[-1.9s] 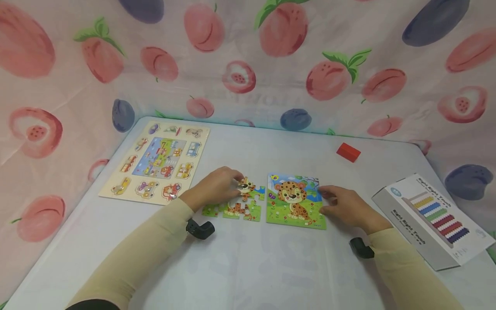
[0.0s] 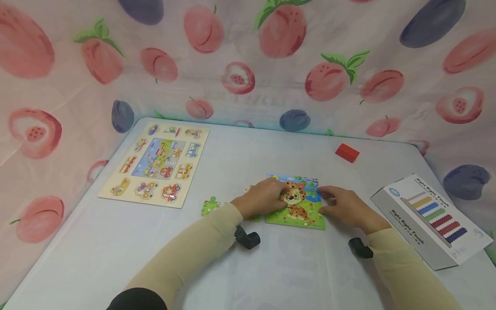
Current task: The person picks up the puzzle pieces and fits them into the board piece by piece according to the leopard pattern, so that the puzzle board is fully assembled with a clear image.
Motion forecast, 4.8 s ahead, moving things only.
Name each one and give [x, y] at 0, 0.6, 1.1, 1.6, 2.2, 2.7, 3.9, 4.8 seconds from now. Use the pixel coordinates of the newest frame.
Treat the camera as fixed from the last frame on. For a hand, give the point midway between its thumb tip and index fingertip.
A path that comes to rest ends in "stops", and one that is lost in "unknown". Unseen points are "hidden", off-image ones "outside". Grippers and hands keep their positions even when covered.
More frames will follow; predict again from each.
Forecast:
blue and green puzzle piece: [247, 190] [247, 190] [247, 190] [247, 190] [247, 190] [247, 190] [247, 190] [258, 194]
left hand: [289, 199] [291, 197] [292, 196] [292, 196] [294, 198] [295, 198] [257, 186] [254, 191]

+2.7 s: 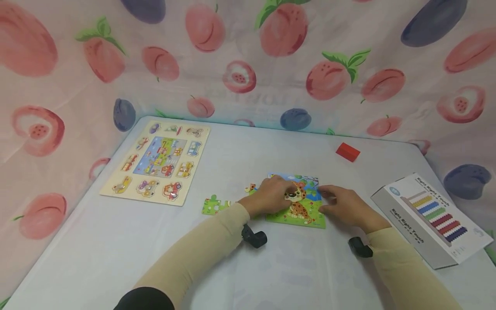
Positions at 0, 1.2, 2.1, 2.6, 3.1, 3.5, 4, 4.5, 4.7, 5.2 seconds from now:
blue and green puzzle piece: [251, 189] [251, 189] [259, 191] [258, 189] [258, 184] [268, 187] [285, 189] [298, 189] [303, 189] [310, 191]
left hand: [295, 196] [257, 184] [254, 189] [255, 188] [255, 183] [264, 188] [280, 192] [293, 194] [296, 196] [303, 196]

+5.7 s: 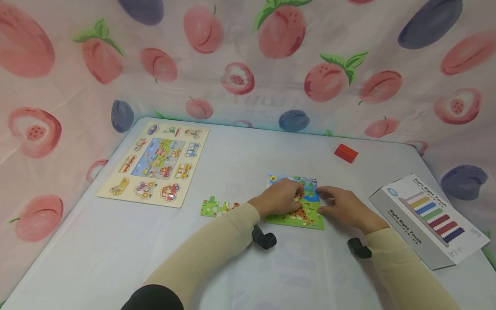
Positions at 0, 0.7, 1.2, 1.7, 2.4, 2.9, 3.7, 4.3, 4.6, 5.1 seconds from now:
green corner puzzle piece: [251, 214] [251, 214] [251, 214] [251, 214] [251, 214] [251, 214] [252, 212] [252, 210] [264, 208] [283, 210]
left hand: [303, 201] [306, 197] [307, 198] [307, 198] [271, 192] [253, 201] [253, 209] [255, 206] [262, 206] [283, 208]

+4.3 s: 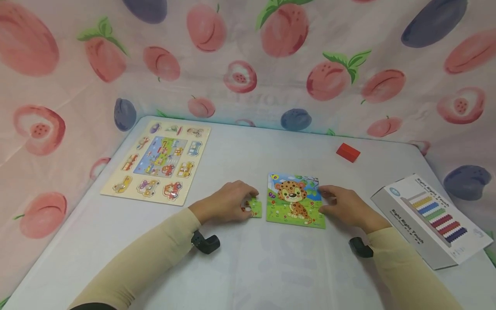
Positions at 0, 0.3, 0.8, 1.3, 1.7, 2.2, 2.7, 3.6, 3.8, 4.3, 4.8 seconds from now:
green corner puzzle piece: [253, 208] [265, 207] [284, 208] [299, 210] [307, 211] [313, 212] [313, 214] stops
left hand: [256, 205] [264, 205] [284, 207] [297, 208] [304, 208] [310, 209] [311, 209] [312, 209] [313, 210] [313, 210] [309, 206]

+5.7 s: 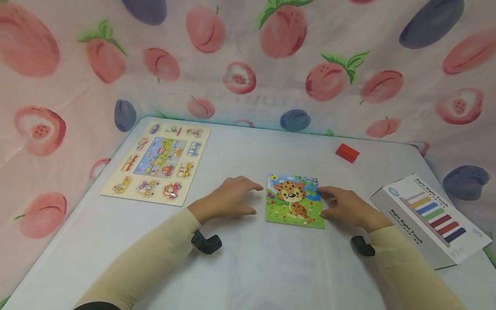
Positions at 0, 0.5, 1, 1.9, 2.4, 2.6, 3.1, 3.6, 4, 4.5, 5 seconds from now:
leopard paws puzzle piece: [233, 206] [233, 206] [233, 208] [243, 209] [260, 210] [267, 210] [283, 210] [289, 210] [293, 211] stops
left hand: [261, 201] [242, 204] [233, 207] [241, 208] [257, 209] [264, 209] [278, 209] [286, 210] [289, 210] [292, 209] [294, 211]

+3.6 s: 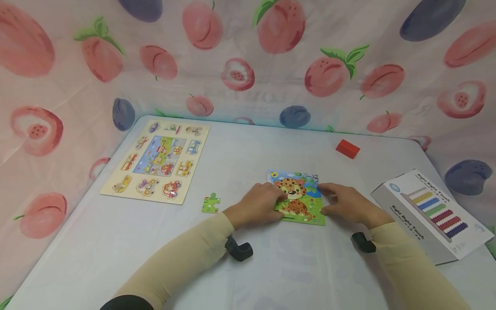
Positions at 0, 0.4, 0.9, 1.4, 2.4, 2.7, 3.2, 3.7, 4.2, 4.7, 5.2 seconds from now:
leopard paws puzzle piece: [289, 208] [294, 208] [296, 208] [297, 208] [298, 208] [299, 210] [300, 211] [300, 211] [295, 211] stops
left hand: [286, 207] [290, 207] [293, 206] [294, 208] [297, 207] [298, 207] [303, 208] [303, 208] [290, 201] [265, 196] [242, 196]

